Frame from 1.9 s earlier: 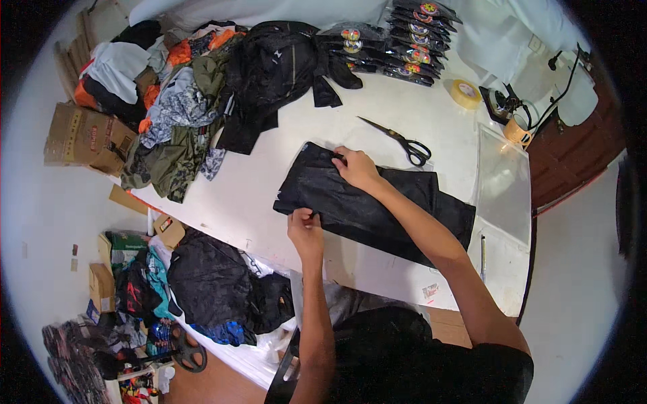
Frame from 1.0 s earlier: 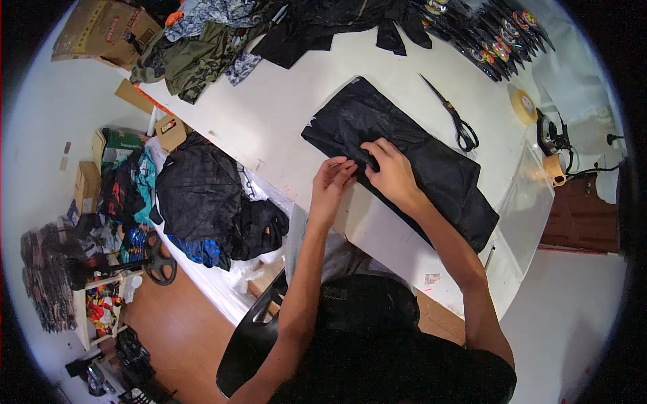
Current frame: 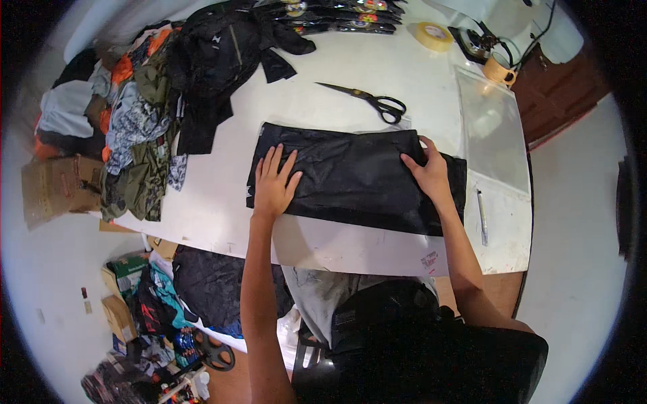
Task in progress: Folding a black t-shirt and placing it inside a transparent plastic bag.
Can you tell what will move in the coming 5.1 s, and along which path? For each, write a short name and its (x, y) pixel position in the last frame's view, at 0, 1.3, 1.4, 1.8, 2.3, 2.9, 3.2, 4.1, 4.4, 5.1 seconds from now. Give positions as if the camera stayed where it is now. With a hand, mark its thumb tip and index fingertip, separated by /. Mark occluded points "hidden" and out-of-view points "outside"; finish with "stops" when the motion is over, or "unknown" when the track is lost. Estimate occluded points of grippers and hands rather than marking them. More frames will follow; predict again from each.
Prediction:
right hand: (403, 153)/(415, 140) (417, 156)/(417, 168) (415, 143)/(416, 158) (392, 76)/(397, 100) (419, 176)/(426, 168) (425, 191)/(416, 166) (443, 188)/(434, 170) (353, 184)/(364, 156) (376, 185)/(397, 156) (416, 156)/(418, 149)

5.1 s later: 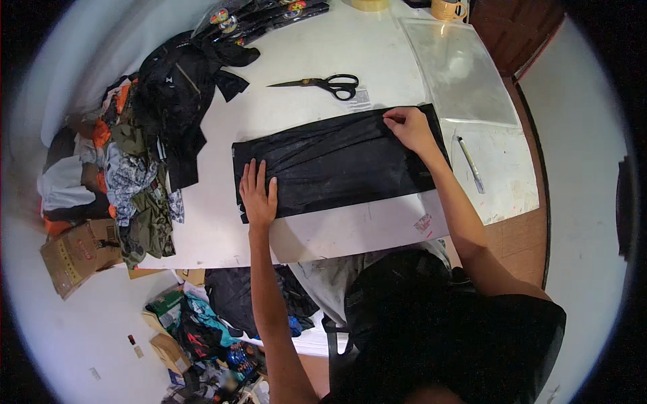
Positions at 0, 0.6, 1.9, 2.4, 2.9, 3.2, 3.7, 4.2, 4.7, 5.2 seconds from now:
black t-shirt with red SAF print: (339, 162) (347, 160) (336, 161) (345, 161) (336, 169) (342, 165) (340, 167) (337, 170) (325, 173) (373, 157)
left hand: (273, 178)/(262, 161) (269, 177)/(257, 160) (382, 158)/(369, 134) (353, 138)/(347, 126) (346, 151)/(326, 144) (334, 153)/(326, 138) (341, 149)/(324, 137) (326, 152)/(312, 138) (317, 160)/(299, 144) (362, 148)/(349, 134)
right hand: (384, 121)/(385, 113) (445, 189)/(445, 184) (434, 130)/(432, 124) (395, 117)/(404, 101) (397, 127)/(408, 113) (379, 116)/(373, 96) (375, 122)/(375, 118) (374, 117)/(376, 114) (379, 155)/(394, 164) (419, 128)/(423, 125)

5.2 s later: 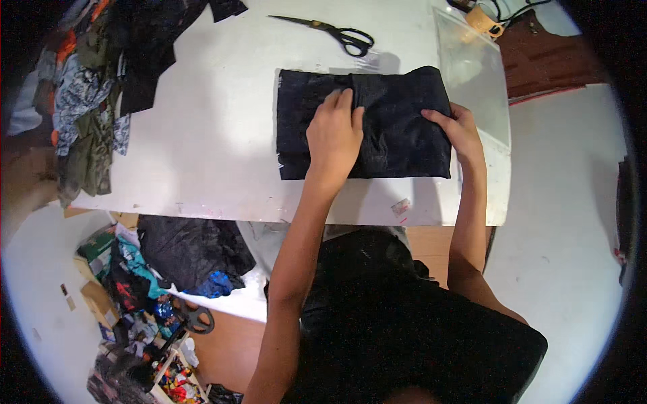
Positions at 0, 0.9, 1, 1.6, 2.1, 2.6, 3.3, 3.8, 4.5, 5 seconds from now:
left hand: (357, 112)/(346, 93) (360, 137)/(350, 121) (360, 139)/(350, 122) (373, 137)/(368, 125) (373, 142)/(366, 125) (371, 145)/(365, 123) (367, 144)/(363, 122) (365, 135)/(358, 127) (352, 115)/(345, 117) (370, 115)/(368, 91)
right hand: (424, 112)/(425, 112) (434, 114)/(435, 111) (434, 122)/(436, 120) (389, 116)/(389, 121) (419, 117)/(412, 123) (418, 122)/(415, 113) (417, 134)/(412, 114) (431, 128)/(424, 111) (420, 119)/(436, 106) (401, 118)/(410, 94)

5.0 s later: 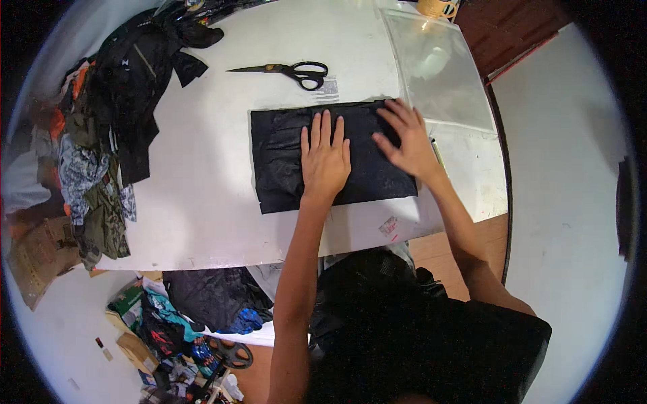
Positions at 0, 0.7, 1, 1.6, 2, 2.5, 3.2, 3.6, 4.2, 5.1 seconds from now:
black t-shirt with red SAF print: (334, 157) (333, 155) (332, 154) (331, 155) (330, 153) (359, 145) (348, 150) (318, 163) (336, 165) (308, 202)
right hand: (378, 136)/(382, 108) (384, 106)/(383, 102) (383, 96)/(383, 102) (377, 98)/(381, 96) (382, 135)/(391, 131) (403, 118)/(406, 114) (362, 126)/(384, 114) (303, 142)/(305, 137) (340, 115)/(352, 110) (276, 198)/(270, 183)

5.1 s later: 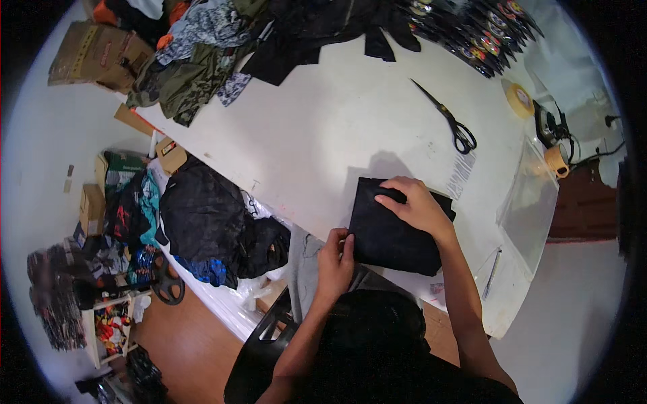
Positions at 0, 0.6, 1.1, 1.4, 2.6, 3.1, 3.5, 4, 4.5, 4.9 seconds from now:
black t-shirt with red SAF print: (399, 224) (396, 229) (391, 226) (393, 222) (413, 163) (388, 156) (391, 159) (389, 158) (389, 157) (394, 156)
left hand: (350, 236)/(347, 234) (343, 200)/(359, 179) (346, 183)/(354, 178) (345, 173)/(347, 172) (340, 138)/(350, 130) (333, 186)/(339, 179) (335, 180)/(334, 173) (379, 138)/(383, 125) (392, 146)/(393, 124) (395, 145)/(396, 123)
right hand: (380, 201)/(382, 186) (450, 228)/(450, 204) (442, 215)/(436, 202) (441, 202)/(439, 195) (466, 171)/(465, 160) (435, 197)/(429, 190) (433, 193)/(439, 177) (410, 148)/(414, 131) (404, 143)/(420, 128) (435, 127)/(440, 119)

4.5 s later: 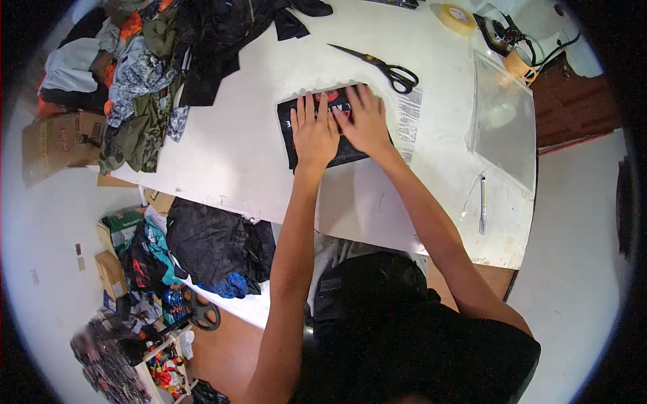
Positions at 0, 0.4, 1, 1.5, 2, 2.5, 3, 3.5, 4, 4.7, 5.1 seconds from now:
transparent plastic bag: (503, 118) (503, 118) (503, 118) (503, 118) (503, 118) (503, 118) (503, 118) (500, 122) (448, 78) (327, 99) (321, 95)
left hand: (333, 114)/(326, 93) (336, 112)/(328, 91) (315, 112)/(296, 98) (296, 163)/(298, 167) (275, 141)/(276, 140) (264, 144)/(272, 140) (256, 145)/(267, 139) (255, 143)/(266, 140) (368, 111)/(370, 108) (306, 143)/(308, 146) (293, 145)/(292, 140)
right hand: (344, 106)/(356, 85) (372, 78)/(376, 69) (339, 109)/(335, 88) (388, 122)/(393, 114) (345, 112)/(349, 95) (302, 141)/(310, 109) (473, 144)/(481, 134) (487, 151)/(491, 146) (444, 152)/(438, 122) (367, 147)/(360, 134) (371, 151)/(353, 135)

